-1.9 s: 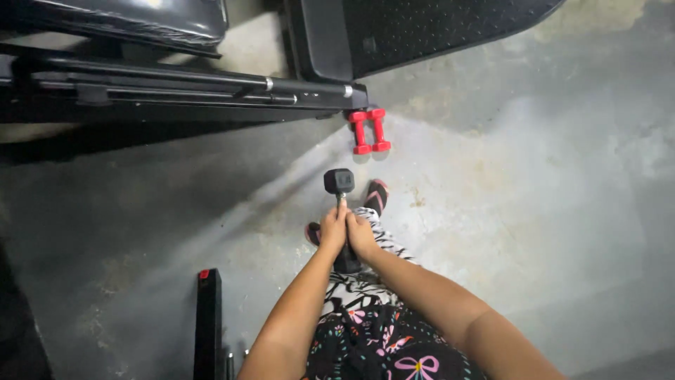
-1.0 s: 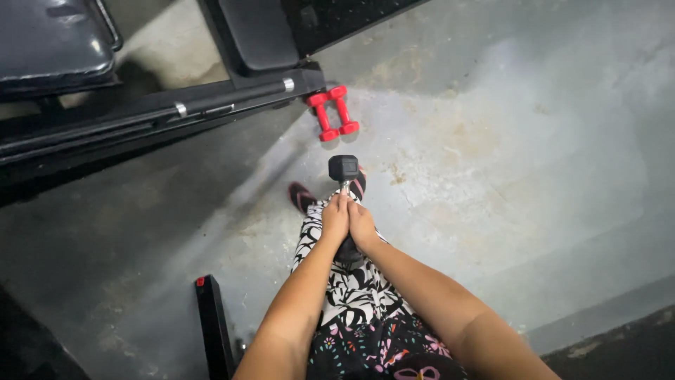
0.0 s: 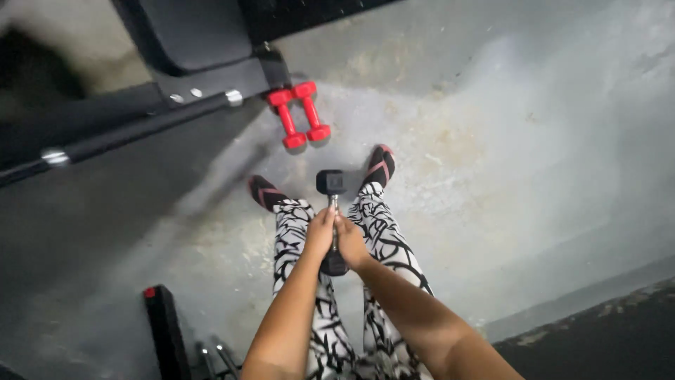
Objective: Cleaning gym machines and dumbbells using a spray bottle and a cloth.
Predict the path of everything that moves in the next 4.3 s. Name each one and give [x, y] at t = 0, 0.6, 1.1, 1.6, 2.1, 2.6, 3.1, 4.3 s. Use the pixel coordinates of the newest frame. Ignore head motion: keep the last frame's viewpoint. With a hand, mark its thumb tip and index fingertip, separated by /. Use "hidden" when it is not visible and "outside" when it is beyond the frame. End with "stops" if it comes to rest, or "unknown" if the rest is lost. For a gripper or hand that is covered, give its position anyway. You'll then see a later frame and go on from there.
black hex dumbbell with chrome handle: [333, 222] [355, 128] [349, 112] [350, 105] [337, 103] stops
left hand: [331, 210]/[336, 212] [357, 122]/[353, 122] [350, 105]/[349, 107] [342, 135]/[340, 124] [354, 204]/[359, 167] [398, 249]/[441, 221] [494, 340]/[571, 344] outside
right hand: [337, 218]/[333, 215] [358, 130]/[355, 130] [352, 112]/[349, 110] [355, 130]/[360, 117] [355, 204]/[350, 193] [400, 255]/[422, 232] [493, 339]/[560, 336] [603, 375]/outside

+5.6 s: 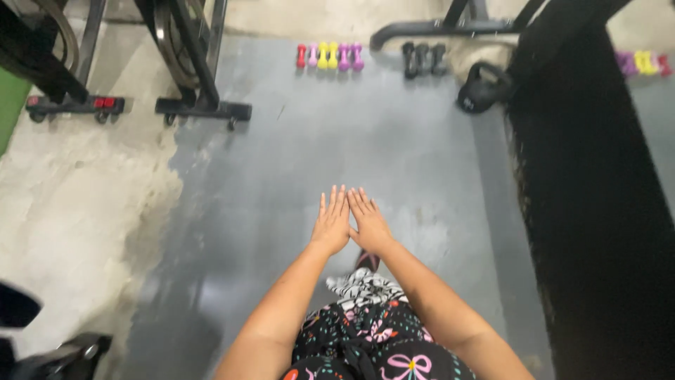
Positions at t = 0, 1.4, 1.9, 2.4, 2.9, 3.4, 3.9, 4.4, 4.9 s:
left hand: [342, 224]/[346, 192] [384, 59]/[396, 31] [410, 31]/[418, 5] [448, 20]/outside outside outside [420, 34]/[408, 28] [411, 67]/[404, 65] [407, 66]/[402, 66]
right hand: [347, 228]/[350, 191] [383, 58]/[410, 35] [407, 34]/[431, 11] [446, 22]/[462, 0] outside outside/[439, 2] [436, 43]/[435, 44] [413, 76]/[406, 67] [413, 73]/[406, 68]

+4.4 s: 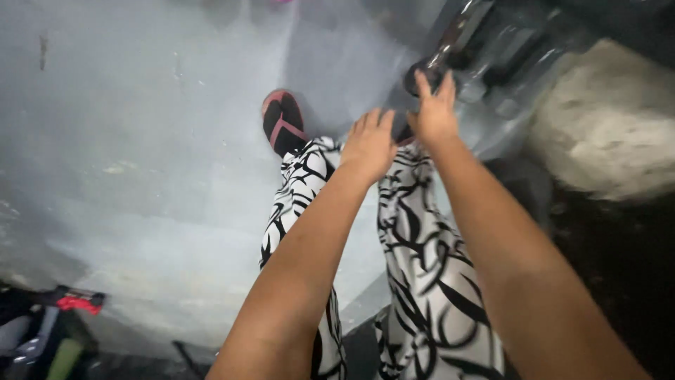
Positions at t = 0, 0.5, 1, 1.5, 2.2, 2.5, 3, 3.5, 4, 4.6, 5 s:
black hex dumbbell with worn metal handle: [451, 38] [456, 49] [407, 192] hidden hidden hidden hidden hidden hidden hidden hidden
left hand: [392, 146]/[389, 110] [393, 126]/[389, 98] [384, 232]/[394, 163] unknown
right hand: [410, 116]/[418, 73] [413, 115]/[415, 78] [433, 181]/[406, 165] unknown

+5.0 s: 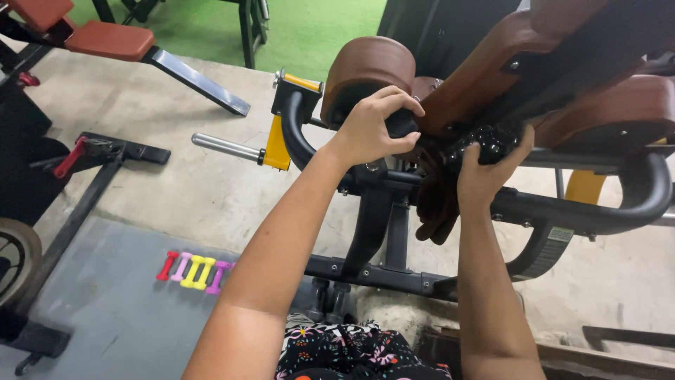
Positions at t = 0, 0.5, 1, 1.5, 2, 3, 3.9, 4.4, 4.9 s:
black hex dumbbell with worn metal handle: [389, 141] [384, 140] [383, 136] [380, 135] [380, 135] [387, 134] [384, 132] [383, 132] [376, 135]
black ribbed spray bottle: [485, 145] [419, 183] [407, 211] [404, 211] [399, 209] [504, 153] [503, 140] [494, 143] [494, 143]
brown cloth: [436, 196] [436, 196] [436, 196] [436, 196] [436, 196] [436, 196] [436, 196] [428, 190] [377, 137]
left hand: [415, 135]/[416, 113] [411, 135]/[412, 111] [407, 143]/[416, 85] [401, 143]/[416, 97] [403, 144]/[415, 102] [407, 134]/[417, 102] [406, 132]/[415, 100] [407, 133]/[415, 98] [384, 108]/[389, 67]
right hand: [475, 146]/[525, 126] [431, 165]/[440, 154] [419, 182]/[417, 168] [406, 174]/[398, 160] [411, 172]/[404, 157] [525, 126]/[558, 123] [499, 148]/[567, 131] [434, 179]/[451, 161] [402, 107]/[408, 69]

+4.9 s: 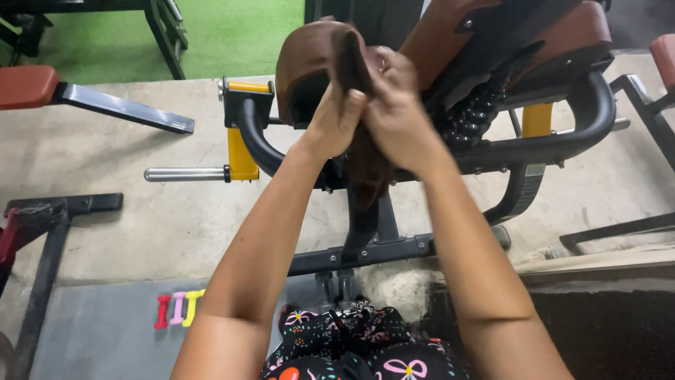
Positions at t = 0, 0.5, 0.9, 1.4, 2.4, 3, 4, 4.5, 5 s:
brown cloth: [362, 132] [375, 142] [362, 140] [340, 201] [370, 189] [339, 196] [351, 175] [374, 159] [364, 192]
left hand: [359, 99]/[350, 53] [374, 83]/[345, 29] [372, 84]/[371, 45] [368, 83]/[379, 62] [364, 74]/[379, 83] [375, 72]/[375, 74] [346, 52]/[364, 46] [338, 55]/[351, 33] [350, 53]/[364, 41]
right hand: [378, 95]/[375, 53] [370, 66]/[360, 57] [404, 101]/[390, 89] [382, 148]/[383, 130] [380, 160]/[395, 119] [344, 152]/[363, 132] [376, 169]/[378, 142] [392, 123]/[366, 93] [379, 166]/[379, 133]

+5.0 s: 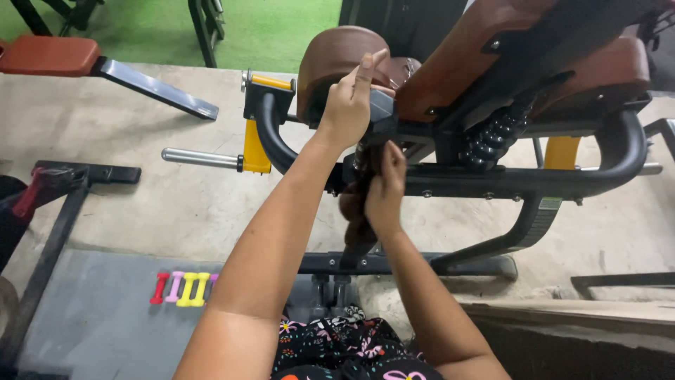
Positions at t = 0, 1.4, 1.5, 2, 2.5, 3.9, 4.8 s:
brown cloth: [361, 198] [367, 200] [385, 178] [376, 161] [382, 164] [367, 190] [365, 201]
left hand: [368, 58]/[386, 49] [382, 84]/[389, 67] [379, 80]/[389, 62] [369, 74]/[377, 51] [383, 83]/[380, 42] [398, 107]/[394, 98] [397, 110]/[391, 101]
right hand: [386, 176]/[390, 143] [379, 164]/[391, 131] [402, 154]/[421, 112] [383, 171]/[397, 133] [403, 141]/[390, 80] [358, 217]/[367, 175] [378, 210]/[370, 175]

